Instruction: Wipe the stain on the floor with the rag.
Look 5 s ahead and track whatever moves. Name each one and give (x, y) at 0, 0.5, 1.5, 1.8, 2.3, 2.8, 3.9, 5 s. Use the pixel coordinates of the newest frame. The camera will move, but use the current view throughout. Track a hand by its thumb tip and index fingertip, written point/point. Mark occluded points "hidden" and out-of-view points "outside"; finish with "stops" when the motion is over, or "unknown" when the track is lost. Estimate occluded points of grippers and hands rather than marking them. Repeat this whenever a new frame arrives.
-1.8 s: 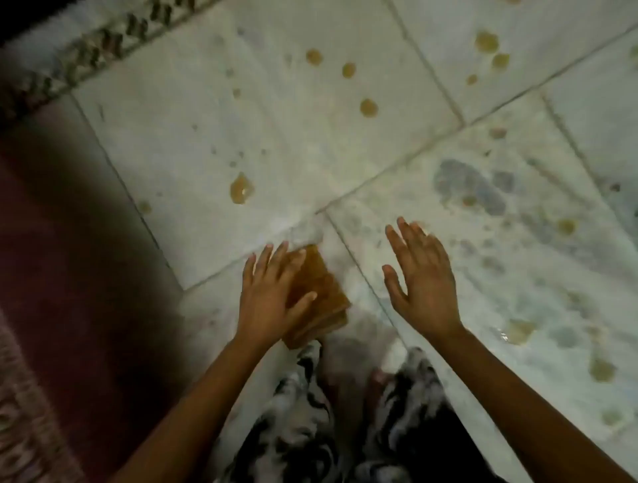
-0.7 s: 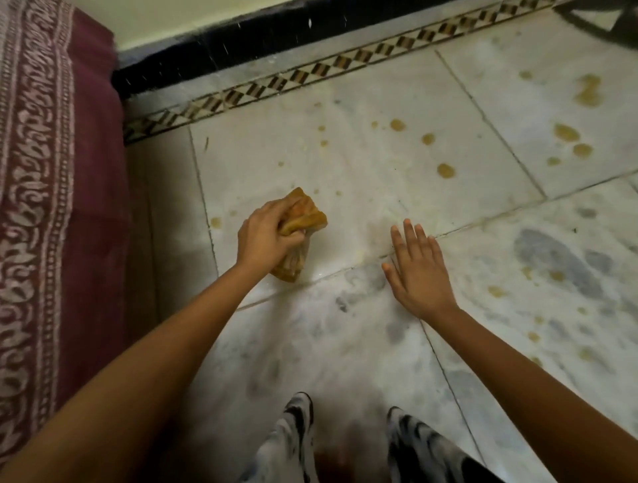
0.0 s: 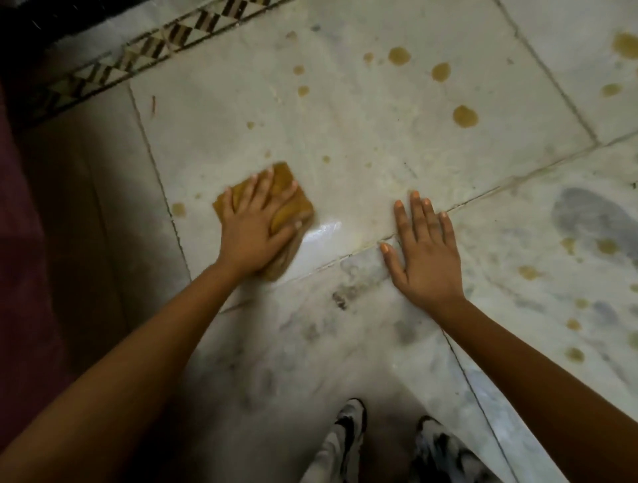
mustard yellow rag: (266, 216) (301, 209) (192, 240) (231, 202) (234, 159) (224, 146) (236, 91) (308, 96)
left hand: (297, 221)/(293, 182) (327, 223)/(338, 187) (219, 236)/(203, 200) (269, 199)/(255, 163) (270, 152)/(258, 122) (253, 144)/(244, 113) (264, 94)/(250, 66) (337, 110)/(337, 79)
right hand: (386, 241)/(403, 201) (386, 241)/(409, 202) (357, 250)/(376, 209) (358, 251)/(378, 208) (364, 226)/(389, 186) (373, 168)/(392, 129) (371, 171)/(388, 134) (409, 152)/(429, 112)

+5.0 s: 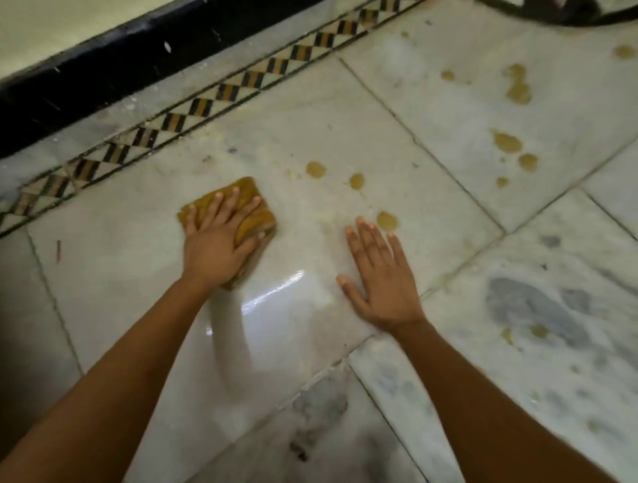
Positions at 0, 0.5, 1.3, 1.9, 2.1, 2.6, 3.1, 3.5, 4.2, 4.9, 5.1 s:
mustard yellow rag: (229, 227) (289, 203) (279, 166) (334, 160) (379, 202) (384, 202) (365, 192) (273, 179) (287, 176) (412, 182) (444, 166)
left hand: (263, 234)/(259, 200) (319, 213)/(318, 179) (312, 169)/(303, 138) (367, 161)/(359, 127) (409, 221)/(412, 188) (413, 220)/(414, 184) (398, 206)/(397, 169) (307, 180)/(294, 153) (319, 180)/(309, 152) (433, 159)/(437, 141) (468, 143)/(470, 122)
right hand: (340, 270)/(352, 226) (396, 255)/(428, 220) (400, 254)/(431, 221) (400, 254)/(431, 221) (400, 253)/(435, 221) (401, 253)/(438, 223) (401, 253)/(438, 221) (402, 253)/(438, 222) (401, 253)/(436, 223) (542, 245)/(556, 199) (553, 228)/(574, 188)

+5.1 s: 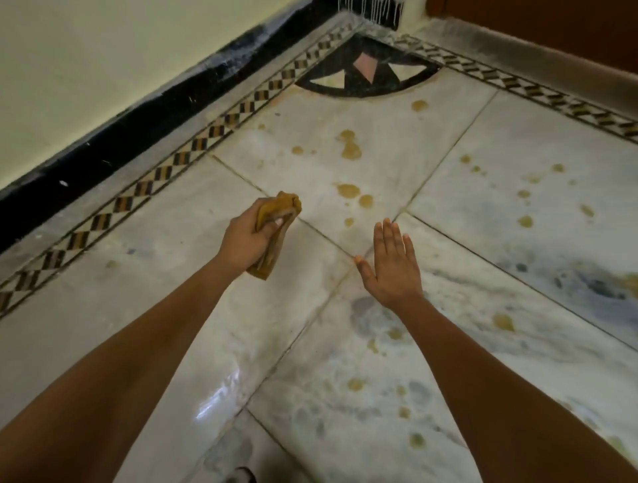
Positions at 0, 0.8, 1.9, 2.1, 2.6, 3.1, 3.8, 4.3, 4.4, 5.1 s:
mustard yellow rag: (272, 232) (351, 186) (339, 211) (307, 193) (270, 200) (278, 177) (252, 149) (287, 144) (294, 129) (342, 130)
left hand: (281, 214)/(282, 198) (382, 192)/(377, 172) (359, 232)/(364, 207) (333, 200)/(329, 176) (297, 203)/(289, 177) (302, 182)/(297, 158) (278, 149)/(266, 132) (310, 141)/(298, 126) (318, 122)/(301, 110) (367, 142)/(362, 121)
right hand: (360, 257)/(381, 220) (380, 237)/(404, 217) (380, 238)/(403, 217) (381, 237)/(405, 216) (380, 235)/(403, 214) (358, 198)/(386, 180) stops

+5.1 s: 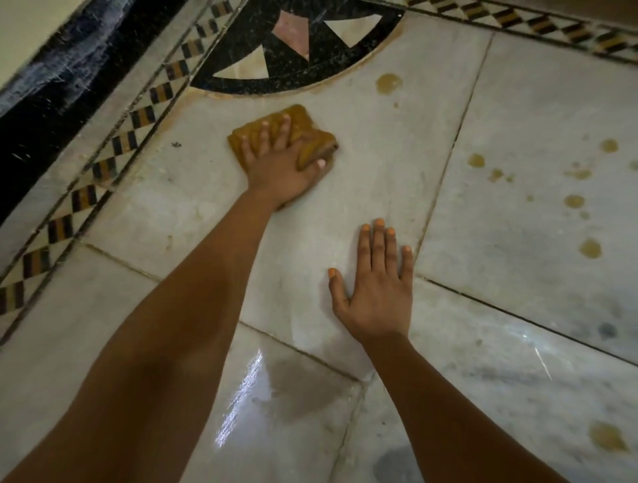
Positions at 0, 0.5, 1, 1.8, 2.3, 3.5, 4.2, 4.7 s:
mustard yellow rag: (282, 150) (242, 170) (263, 185) (325, 123) (346, 89) (382, 108) (357, 200) (300, 220)
left hand: (325, 162)/(310, 128) (283, 176)/(266, 140) (308, 191)/(288, 154) (364, 132)/(351, 99) (381, 96)/(369, 63) (415, 131)/(411, 93) (373, 244)/(385, 199) (334, 238)/(315, 201)
right hand: (336, 266)/(370, 228) (336, 266)/(370, 226) (337, 264)/(370, 222) (416, 238)/(444, 199) stops

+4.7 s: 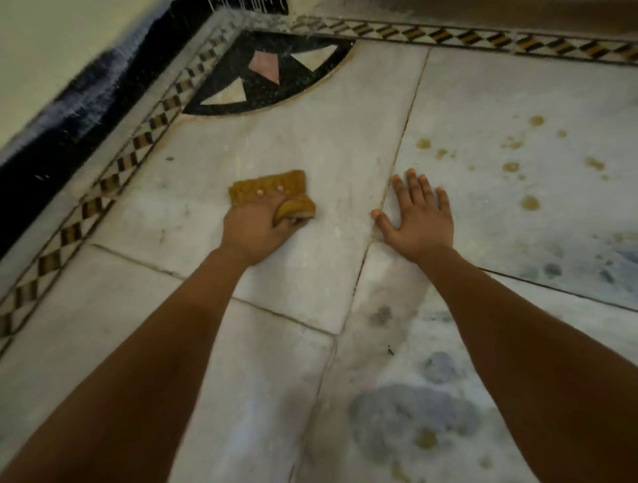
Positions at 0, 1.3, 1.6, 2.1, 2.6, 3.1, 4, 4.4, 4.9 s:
mustard yellow rag: (271, 202) outside outside outside outside outside (412, 193) (401, 209) (447, 149)
left hand: (301, 214)/(284, 187) outside/(550, 463) (457, 469)/(455, 427) unknown
right hand: (377, 211)/(400, 175) outside outside/(558, 465) (577, 481)/(533, 426) outside outside (561, 263)/(598, 229) (548, 246)/(581, 212) (544, 244)/(578, 214)

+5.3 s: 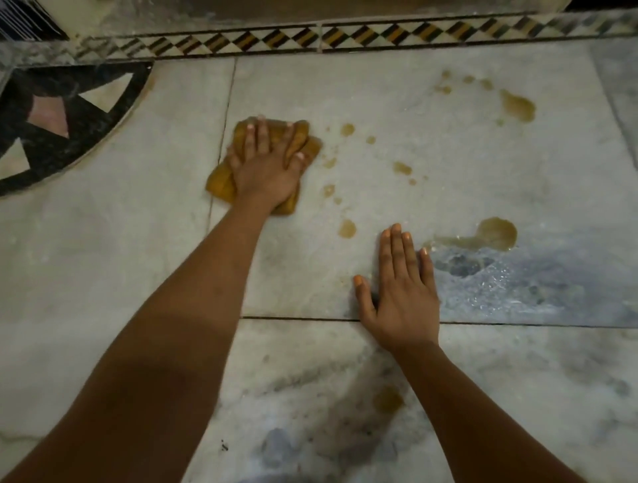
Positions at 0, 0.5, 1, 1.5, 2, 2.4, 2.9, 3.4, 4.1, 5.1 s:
mustard yellow rag: (264, 165) (297, 171) (308, 201) (302, 258) (424, 268) (446, 206) (447, 225) (408, 211) (333, 211) (395, 85)
left hand: (302, 153)/(290, 123) (341, 164)/(331, 133) (355, 198)/(345, 163) (350, 251)/(342, 211) (473, 286)/(477, 240) (504, 207)/(496, 174) (502, 223)/(492, 180) (463, 213)/(460, 176) (374, 201)/(358, 161) (439, 73)/(427, 50)
right hand: (360, 274)/(388, 232) (361, 275)/(390, 231) (361, 274)/(393, 228) (527, 300)/(578, 261) (521, 299)/(566, 260) (523, 297)/(568, 261) (524, 299)/(576, 267) (515, 297)/(573, 266) (466, 247)/(499, 207) (463, 244)/(496, 212)

